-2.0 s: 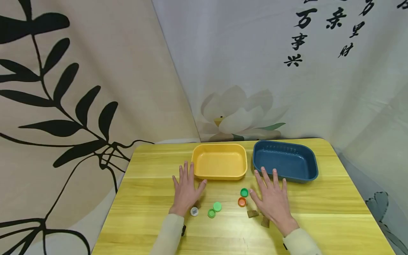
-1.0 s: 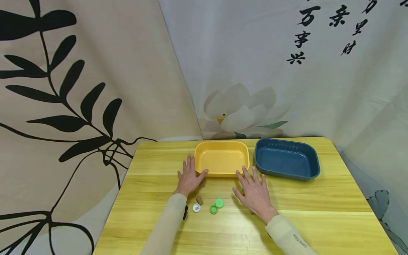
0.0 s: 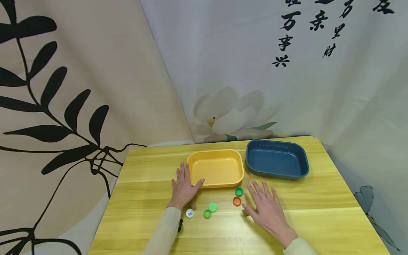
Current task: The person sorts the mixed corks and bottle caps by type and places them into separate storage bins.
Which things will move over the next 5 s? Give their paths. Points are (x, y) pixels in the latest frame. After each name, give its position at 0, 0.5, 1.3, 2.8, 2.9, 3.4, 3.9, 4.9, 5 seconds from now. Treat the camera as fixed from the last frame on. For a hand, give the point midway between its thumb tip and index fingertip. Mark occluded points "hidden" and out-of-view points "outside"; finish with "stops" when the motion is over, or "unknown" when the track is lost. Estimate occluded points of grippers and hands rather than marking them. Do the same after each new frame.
brown cork: (260, 219) (260, 219) (259, 220) (222, 173) (222, 173) (225, 177) (234, 179) stops
right hand: (242, 195) (254, 209) (256, 222) (219, 176) (218, 176) (225, 172) (231, 184) (231, 183) unknown

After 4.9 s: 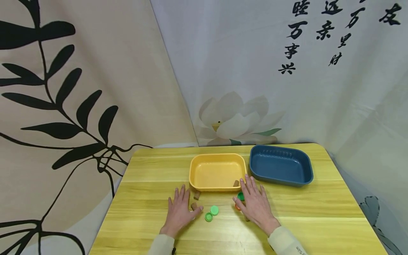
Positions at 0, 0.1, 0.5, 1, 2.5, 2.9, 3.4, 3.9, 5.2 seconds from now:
brown cork: (194, 206) (194, 206) (194, 207) (194, 205) (215, 172) (219, 172) (221, 179) stops
left hand: (192, 198) (192, 200) (192, 208) (192, 207) (212, 172) (215, 173) (216, 169) (210, 174) (199, 191)

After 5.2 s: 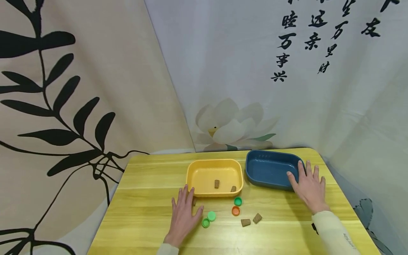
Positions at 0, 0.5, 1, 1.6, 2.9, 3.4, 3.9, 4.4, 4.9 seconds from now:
dark blue plastic bin: (276, 170) (276, 170) (273, 175) (270, 177) stops
small green bottle cap: (205, 223) (205, 223) (205, 223) (205, 223) (209, 213) (238, 188) (251, 178) (252, 184) (252, 184)
left hand: (195, 197) (189, 201) (184, 205) (194, 214) (205, 214) (234, 189) (248, 178) (250, 176) (235, 185)

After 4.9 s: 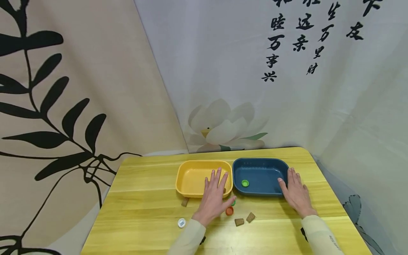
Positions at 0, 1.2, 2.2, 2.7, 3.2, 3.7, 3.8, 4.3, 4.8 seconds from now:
white bottle cap: (182, 222) (182, 222) (180, 224) (198, 212) (224, 198) (245, 184) (249, 184) (251, 182) (255, 184)
left hand: (228, 185) (178, 205) (179, 225) (196, 214) (221, 200) (243, 186) (246, 184) (250, 181) (230, 176)

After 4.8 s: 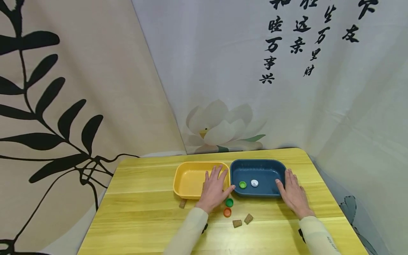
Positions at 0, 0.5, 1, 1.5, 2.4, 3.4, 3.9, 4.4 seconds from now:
light green bottle cap: (202, 217) (202, 217) (202, 217) (202, 217) (201, 219) (211, 224) (231, 216) (249, 201)
left hand: (228, 177) (204, 187) (195, 194) (185, 199) (176, 204) (184, 203) (204, 199) (221, 197)
right hand: (278, 175) (275, 175) (248, 185) (220, 207) (195, 222) (206, 224) (225, 215) (243, 200)

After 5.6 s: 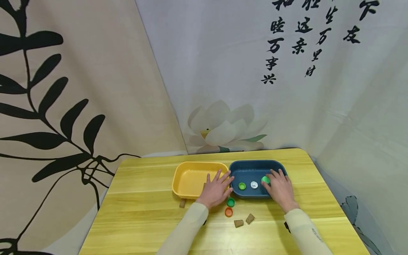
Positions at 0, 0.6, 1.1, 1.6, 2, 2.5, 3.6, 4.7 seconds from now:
orange bottle cap: (229, 212) (229, 212) (229, 212) (229, 212) hidden hidden (224, 223) (248, 202)
left hand: (229, 183) (229, 182) (229, 181) (222, 179) (217, 183) (213, 186) (207, 189) (227, 190)
right hand: (260, 179) (249, 186) (234, 206) (221, 216) (217, 219) (215, 224) (218, 221) (241, 201)

